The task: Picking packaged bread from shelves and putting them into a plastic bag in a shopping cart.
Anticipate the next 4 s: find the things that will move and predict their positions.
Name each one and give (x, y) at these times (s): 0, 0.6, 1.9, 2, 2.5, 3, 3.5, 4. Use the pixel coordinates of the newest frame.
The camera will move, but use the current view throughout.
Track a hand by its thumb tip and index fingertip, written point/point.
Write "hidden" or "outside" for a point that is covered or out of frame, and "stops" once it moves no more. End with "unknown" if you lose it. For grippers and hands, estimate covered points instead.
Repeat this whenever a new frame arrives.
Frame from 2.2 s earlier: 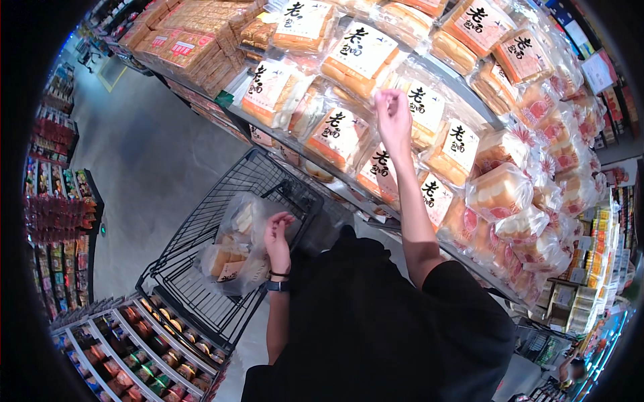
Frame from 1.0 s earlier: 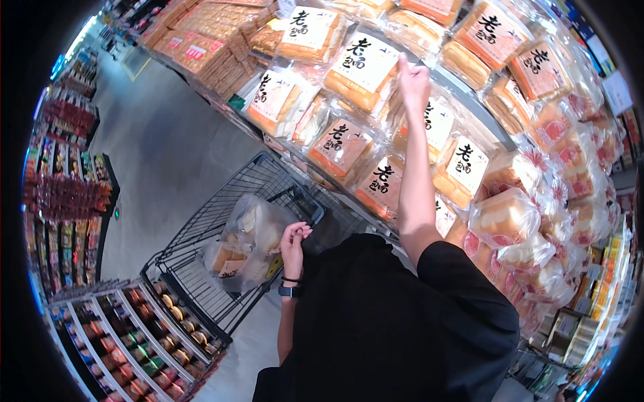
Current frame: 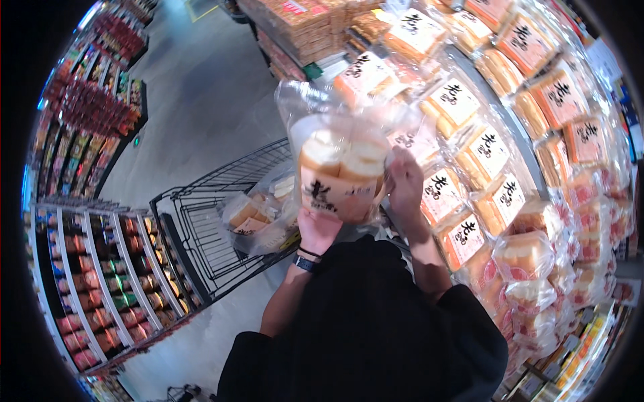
packaged bread with orange label: (340, 169) (286, 207) (302, 173) (242, 175) (253, 195) (256, 198) (265, 193) (276, 190)
left hand: (308, 197)/(329, 184) (266, 216)/(284, 199) (323, 196)/(323, 199) (324, 202)/(323, 202) (326, 209)/(327, 199) (321, 211)/(323, 203) (316, 213)/(316, 204) (312, 219)/(314, 211)
right hand: (395, 159)/(388, 171) (326, 215)/(334, 170) (309, 159)/(308, 154) (282, 157)/(283, 152) (266, 184)/(267, 180) (269, 193)/(265, 187) (278, 157)/(282, 150) (305, 180)/(307, 179)

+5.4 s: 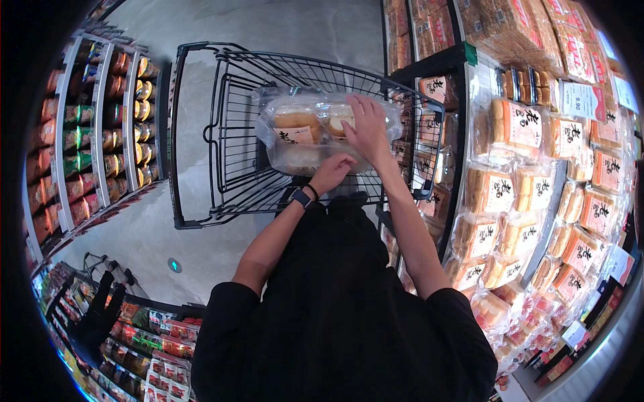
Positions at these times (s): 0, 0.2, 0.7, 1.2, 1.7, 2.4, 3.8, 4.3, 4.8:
packaged bread with orange label: (349, 120) (345, 120) (346, 120) (348, 121) (345, 122) (351, 122) (374, 135) (450, 179) (498, 232)
left hand: (348, 166)/(354, 162) (342, 163)/(349, 159) (321, 157)/(329, 152) (327, 161)/(334, 156) (324, 164)/(332, 161) (327, 165)/(334, 162) (314, 151)/(323, 148) (388, 157)/(414, 156) (469, 213)/(481, 219)
right hand: (347, 122)/(352, 98) (340, 121)/(343, 99) (361, 118)/(361, 113) (365, 123)/(364, 112) (363, 128)/(362, 115) (371, 114)/(372, 112) (413, 133)/(415, 130) (534, 192)/(529, 180) (541, 242)/(539, 240)

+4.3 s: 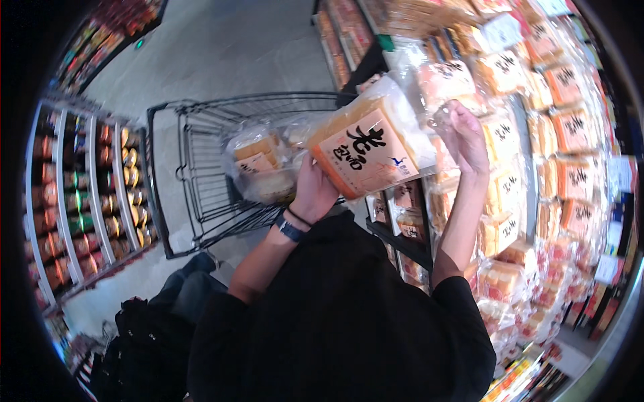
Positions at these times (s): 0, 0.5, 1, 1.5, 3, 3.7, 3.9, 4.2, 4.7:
packaged bread with orange label: (367, 144) (462, 184) (509, 131) (504, 121) hidden hidden hidden hidden (518, 129)
packaged bread with orange label: (256, 155) (256, 155) (256, 155) (256, 155) (243, 158) (261, 155) (261, 151) (307, 139) (365, 156)
left hand: (312, 149)/(338, 141) (418, 176)/(437, 179) (487, 117)/(500, 120) (476, 111)/(488, 121) (240, 177)/(250, 168) (235, 175)/(244, 166) (226, 177)/(235, 168) (268, 148)/(283, 139) (319, 149)/(338, 149)
right hand: (454, 116)/(446, 109) (515, 177)/(513, 176) (543, 129)/(542, 126) (533, 120)/(531, 117) (241, 136)/(237, 119) (265, 146)/(270, 144) (278, 140)/(281, 139) (362, 117)/(361, 124) (430, 157)/(426, 160)

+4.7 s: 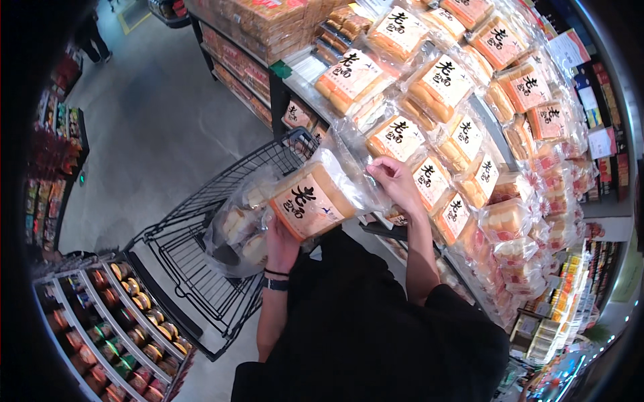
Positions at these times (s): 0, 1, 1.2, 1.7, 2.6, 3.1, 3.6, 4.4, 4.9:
packaged bread with orange label: (314, 198) (402, 129) stops
left hand: (273, 213)/(289, 202) (356, 147)/(365, 146) (357, 146)/(365, 146) (363, 146)/(371, 148) (348, 158)/(350, 157) (298, 205)/(301, 199) (259, 235)/(262, 227) (240, 288)/(241, 280) (240, 277)/(243, 270)
right hand: (370, 167)/(369, 171) (435, 102)/(433, 96) (433, 96)/(430, 93) (435, 96)/(432, 93) (448, 109)/(448, 102) (503, 241)/(503, 250) (410, 331)/(476, 349) (284, 219)/(271, 201) (275, 218)/(275, 212)

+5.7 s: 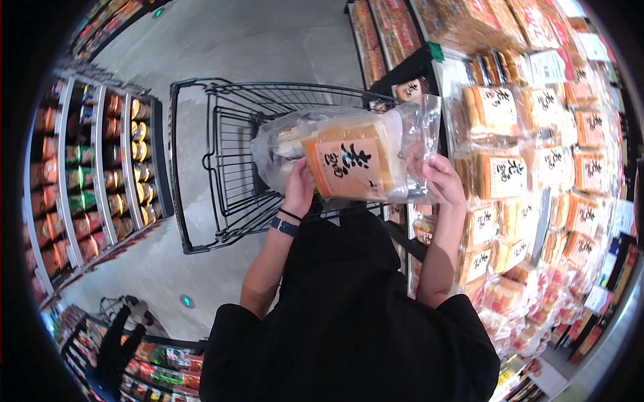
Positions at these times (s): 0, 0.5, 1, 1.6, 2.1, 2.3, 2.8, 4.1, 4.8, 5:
packaged bread with orange label: (354, 159) (432, 213) (478, 245) (529, 224) (538, 224) stops
packaged bread with orange label: (296, 175) (296, 175) hidden hidden hidden hidden hidden (301, 179) (305, 174) (311, 167)
left hand: (300, 161)/(313, 157) (387, 185)/(403, 187) (455, 218)/(460, 222) (511, 208)/(511, 218) (512, 210)/(512, 213) (509, 216)/(509, 218) (414, 196)/(425, 196) (266, 205)/(276, 197) unknown
right hand: (422, 164)/(413, 165) (484, 226)/(478, 224) (506, 256)/(503, 254) (552, 225)/(549, 223) (545, 245)/(550, 243) (528, 256)/(532, 252) (495, 228)/(496, 223) (313, 188)/(312, 172) (322, 180)/(320, 178) (329, 172)/(325, 168)

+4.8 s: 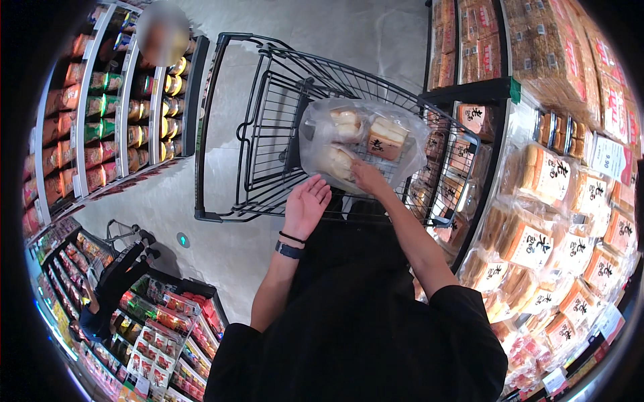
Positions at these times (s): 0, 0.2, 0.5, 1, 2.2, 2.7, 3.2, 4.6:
packaged bread with orange label: (340, 163) (350, 161) (383, 163) (468, 228) (504, 303) stops
right hand: (355, 175)/(354, 171) (366, 171)/(363, 166) (402, 178)/(397, 167) (500, 262)/(487, 258) (515, 304)/(515, 298) (523, 306)/(524, 301) (518, 313)/(517, 311) (463, 250)/(468, 243)

